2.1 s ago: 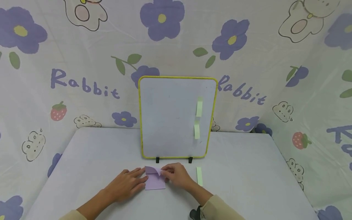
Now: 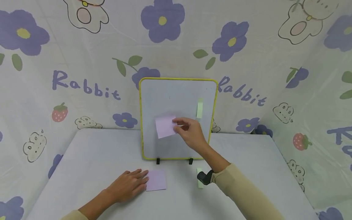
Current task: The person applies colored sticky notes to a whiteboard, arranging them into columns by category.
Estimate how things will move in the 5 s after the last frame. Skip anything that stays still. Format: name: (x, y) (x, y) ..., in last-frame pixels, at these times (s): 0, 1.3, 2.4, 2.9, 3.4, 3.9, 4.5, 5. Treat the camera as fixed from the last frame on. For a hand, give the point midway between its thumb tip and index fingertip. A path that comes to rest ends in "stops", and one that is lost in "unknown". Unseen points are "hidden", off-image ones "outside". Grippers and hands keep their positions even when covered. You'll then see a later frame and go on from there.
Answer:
purple square sticky note: (166, 126) (169, 108) stops
right hand: (177, 124) (179, 109) (179, 110) (180, 109) (174, 110) (177, 110) (184, 109) (186, 110)

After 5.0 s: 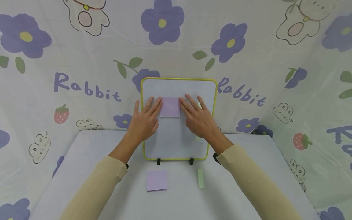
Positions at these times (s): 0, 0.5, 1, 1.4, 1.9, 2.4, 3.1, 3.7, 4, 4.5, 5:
right hand: (186, 111) (185, 112) (185, 112) (182, 115) (178, 141) (169, 167) (168, 175) (168, 174) (167, 172) (166, 170) (165, 169)

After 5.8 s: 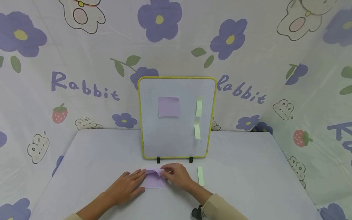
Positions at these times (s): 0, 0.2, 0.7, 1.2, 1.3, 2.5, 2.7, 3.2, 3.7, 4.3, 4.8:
purple square sticky note: (154, 174) (154, 174) (155, 172) (159, 169) (160, 167) (169, 130) stops
left hand: (152, 174) (152, 175) (154, 175) (155, 174) (155, 174) (155, 173) (155, 173) (156, 172) (162, 143) (165, 130) (165, 131)
right hand: (165, 166) (166, 165) (166, 164) (169, 161) (169, 160) (179, 128) (178, 129) (178, 129) (178, 129) (177, 128) (174, 131)

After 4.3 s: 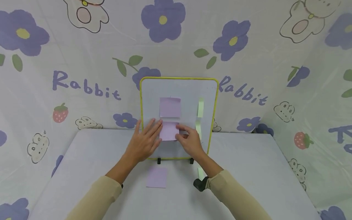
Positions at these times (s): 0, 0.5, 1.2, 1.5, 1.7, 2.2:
right hand: (179, 129) (176, 131) (175, 131) (180, 129) (185, 129) (186, 129)

